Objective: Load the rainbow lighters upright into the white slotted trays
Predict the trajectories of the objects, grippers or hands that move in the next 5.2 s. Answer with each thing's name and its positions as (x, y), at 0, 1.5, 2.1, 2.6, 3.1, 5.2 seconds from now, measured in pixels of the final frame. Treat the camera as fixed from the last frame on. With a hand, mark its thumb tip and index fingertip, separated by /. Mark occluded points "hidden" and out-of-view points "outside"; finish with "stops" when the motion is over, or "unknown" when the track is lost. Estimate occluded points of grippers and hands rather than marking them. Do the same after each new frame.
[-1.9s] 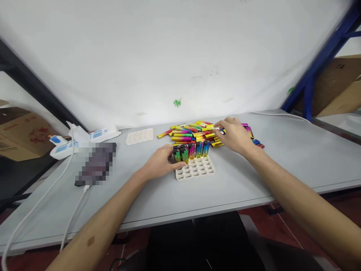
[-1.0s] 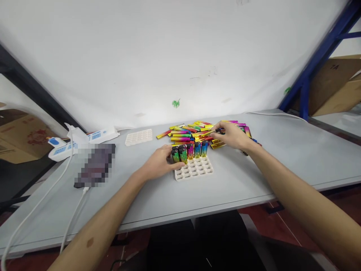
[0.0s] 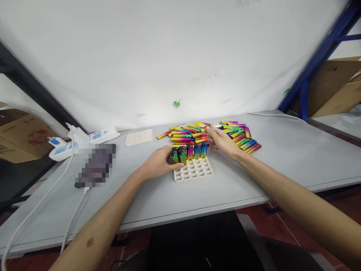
silver and gold lighter: hidden (216, 134) (192, 156) stops

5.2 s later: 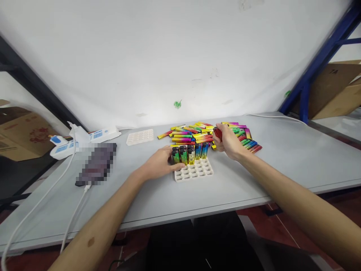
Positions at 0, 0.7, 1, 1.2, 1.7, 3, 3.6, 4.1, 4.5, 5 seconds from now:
red and gold lighter: hidden (220, 132) (217, 130) (217, 131) (203, 152) (198, 153) stops
silver and gold lighter: hidden hidden hidden hidden hidden (219, 146) (217, 145) (213, 130) (207, 131) (213, 135)

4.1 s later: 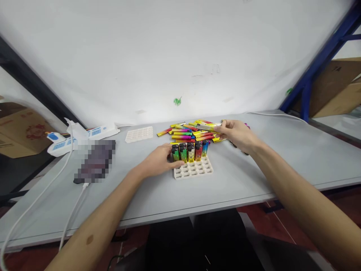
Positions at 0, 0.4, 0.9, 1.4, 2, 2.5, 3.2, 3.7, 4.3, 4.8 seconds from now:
silver and gold lighter: (213, 127) (208, 128) (213, 132) (219, 131) (219, 131) (217, 132) (206, 149) stops
right hand: (213, 128)/(223, 132) (210, 130)/(212, 130) (209, 139)/(206, 133) (216, 123)/(223, 136) (216, 122)/(222, 137) (215, 119)/(215, 135) (210, 146)/(213, 143) (208, 151)/(213, 144) (242, 132)/(249, 133) (234, 149)/(249, 140)

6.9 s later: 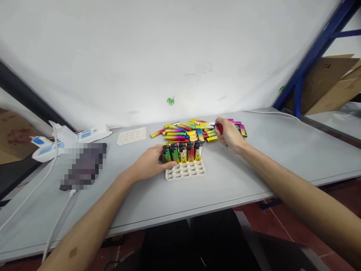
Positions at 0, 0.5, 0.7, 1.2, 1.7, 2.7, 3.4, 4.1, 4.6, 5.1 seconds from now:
white slotted tray: (185, 170) (185, 170) (186, 170) (186, 170) (193, 170) stops
red and gold lighter: (219, 129) (218, 129) (218, 130) (216, 131) (184, 153) (172, 157) stops
blue and gold lighter: (200, 135) (200, 135) (200, 135) (200, 135) (201, 134) (203, 132) (206, 130) hidden hidden hidden
right hand: (217, 117)/(220, 132) (215, 118)/(220, 133) (215, 121)/(221, 133) (209, 123)/(214, 132) (188, 153)/(188, 143) (198, 136)/(200, 133) (205, 133)/(205, 130) unknown

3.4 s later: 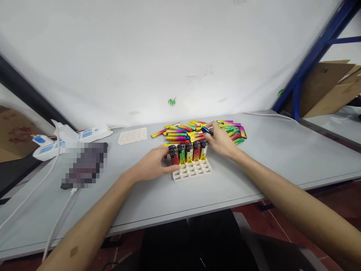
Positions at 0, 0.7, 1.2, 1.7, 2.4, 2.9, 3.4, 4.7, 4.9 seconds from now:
blue and gold lighter: (207, 131) hidden hidden hidden (186, 159) (182, 157) (182, 156) (177, 157) (177, 157)
left hand: (182, 166)/(174, 160) (182, 166)/(172, 162) (182, 167)/(173, 162) (181, 166)/(172, 162) (184, 172)/(180, 156) (187, 167)/(183, 148) (185, 164)/(184, 151) (182, 165)/(178, 150) (182, 165)/(178, 149)

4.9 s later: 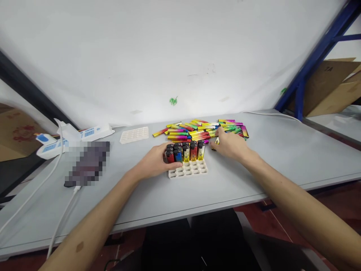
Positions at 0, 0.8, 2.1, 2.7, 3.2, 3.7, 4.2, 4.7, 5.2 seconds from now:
silver and gold lighter: (217, 140) (213, 134) (215, 135) (213, 137) (192, 155) (189, 156) (184, 155) stops
left hand: (184, 164)/(180, 149) (183, 166)/(180, 150) (183, 165)/(180, 149) (186, 164)/(182, 140) (187, 164)/(180, 134) (191, 164)/(178, 131) (188, 161)/(180, 134) (183, 161)/(176, 132) (183, 158)/(173, 129)
right hand: (212, 142)/(218, 136) (211, 124)/(210, 139) (211, 127)/(218, 140) (208, 127)/(212, 138) (196, 150)/(197, 144) (189, 157)/(190, 151) (200, 138)/(199, 135) (226, 131)/(224, 123) (227, 129)/(225, 124)

